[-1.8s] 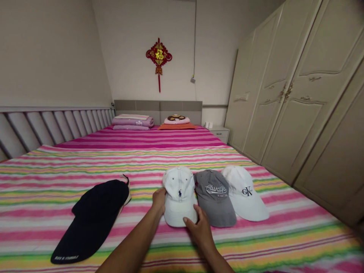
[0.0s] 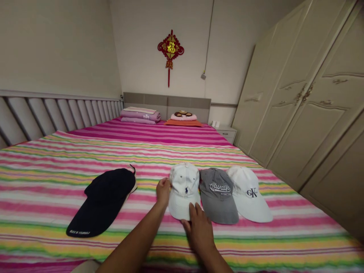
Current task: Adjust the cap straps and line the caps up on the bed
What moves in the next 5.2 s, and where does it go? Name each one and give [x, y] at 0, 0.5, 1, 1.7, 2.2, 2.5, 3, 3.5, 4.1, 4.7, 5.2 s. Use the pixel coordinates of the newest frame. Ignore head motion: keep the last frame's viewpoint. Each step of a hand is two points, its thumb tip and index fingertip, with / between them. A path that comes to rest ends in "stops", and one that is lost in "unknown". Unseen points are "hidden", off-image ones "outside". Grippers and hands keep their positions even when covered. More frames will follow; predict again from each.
right hand: [187, 219]/[191, 204] [187, 219]/[190, 203] [187, 220]/[190, 203] [188, 220]/[190, 204] [196, 195]/[196, 195] [195, 174]/[195, 178] [193, 173]/[193, 177] [192, 172]/[194, 175] [194, 172]/[195, 174] [193, 172]/[194, 173] [195, 177]/[195, 178]

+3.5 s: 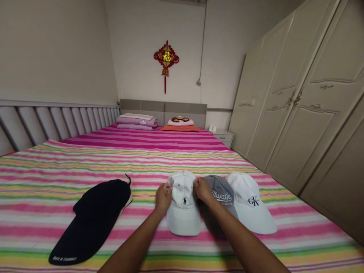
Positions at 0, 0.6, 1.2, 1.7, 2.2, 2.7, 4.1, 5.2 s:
left hand: [170, 187]/[172, 189] [171, 187]/[172, 188] [171, 187]/[173, 188] [172, 187]/[172, 188] [169, 193]/[170, 188] [170, 195]/[171, 194] [169, 195]/[169, 195] [167, 195]/[168, 196]
right hand: [191, 180]/[193, 184] [192, 180]/[193, 182] [192, 180]/[193, 182] [194, 186]/[194, 187] [194, 193]/[196, 194] [193, 195]/[195, 194] [196, 193]/[196, 199] [198, 181]/[198, 185]

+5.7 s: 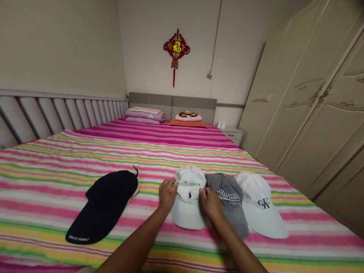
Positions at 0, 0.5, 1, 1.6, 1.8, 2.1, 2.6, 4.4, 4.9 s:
black baseball cap: [107, 202] [107, 202] [107, 202] [107, 202] [107, 202] [107, 202] [107, 202] [91, 194] [147, 208]
left hand: [177, 183]/[177, 181] [181, 178]/[181, 178] [182, 177]/[182, 179] [181, 172]/[182, 176] [178, 174]/[178, 178] [171, 200]/[171, 206] [123, 240]/[122, 242] [68, 226]/[61, 225] [125, 263]/[128, 240]
right hand: [201, 189]/[201, 196] [198, 194]/[199, 198] [198, 195]/[200, 199] [200, 195]/[200, 201] [200, 194]/[201, 199] [197, 210]/[199, 220] [187, 253]/[192, 261] [189, 250]/[190, 259] [191, 239]/[176, 223]

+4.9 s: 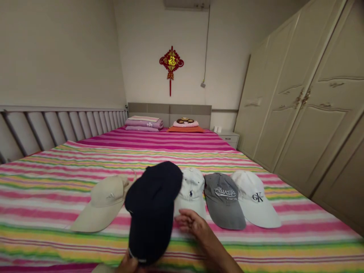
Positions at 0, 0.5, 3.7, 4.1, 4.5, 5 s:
black baseball cap: [152, 206] [185, 229] [196, 246] [181, 265] outside outside
left hand: [136, 255]/[137, 235] [149, 248]/[156, 248] [159, 202]/[168, 194] [152, 220]/[154, 218] [160, 244]/[170, 230] [174, 242]/[182, 222]
right hand: [193, 224]/[179, 216] [210, 217]/[199, 213] unknown

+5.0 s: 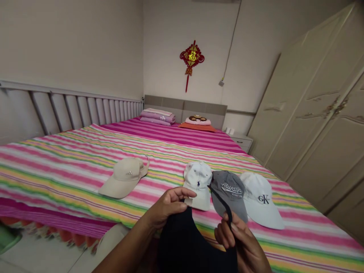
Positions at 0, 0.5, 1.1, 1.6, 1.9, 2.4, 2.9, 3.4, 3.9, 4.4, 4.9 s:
black baseball cap: [191, 249] [187, 249] [183, 250] [182, 251] [182, 250] [182, 252] [182, 254] [181, 255] [181, 259] [183, 260] [184, 262]
left hand: [188, 208]/[193, 197] [197, 218]/[197, 206] [193, 219]/[193, 207] [195, 217]/[192, 206] [184, 204]/[188, 202] [185, 204]/[189, 202] [186, 206]/[189, 203] [187, 209]/[190, 205] [190, 216]/[192, 208] [190, 216]/[193, 211] [193, 219]/[194, 211]
right hand: [232, 221]/[225, 219] [218, 215]/[211, 223] [197, 209]/[201, 217] [198, 204]/[199, 214] [205, 204]/[206, 218] [200, 208]/[203, 223] [198, 207]/[197, 223] [194, 208]/[196, 223] [198, 206]/[198, 219] [196, 210]/[201, 215] [196, 214]/[198, 227]

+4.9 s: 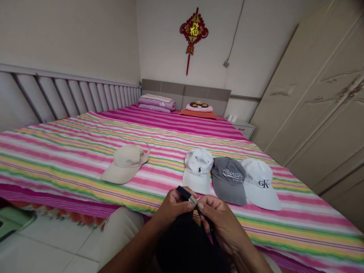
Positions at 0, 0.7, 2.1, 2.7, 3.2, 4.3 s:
black baseball cap: [186, 243] [185, 245] [185, 251] [187, 252] [188, 247] [191, 241]
left hand: [194, 204]/[195, 196] [187, 200]/[188, 192] [190, 204]/[188, 211] [189, 202]/[185, 208] [177, 194]/[174, 200] [173, 199]/[181, 202]
right hand: [197, 199]/[200, 211] [196, 202]/[198, 213] [193, 206]/[197, 214] [197, 200]/[198, 212] [210, 207]/[207, 210] [209, 196]/[206, 203]

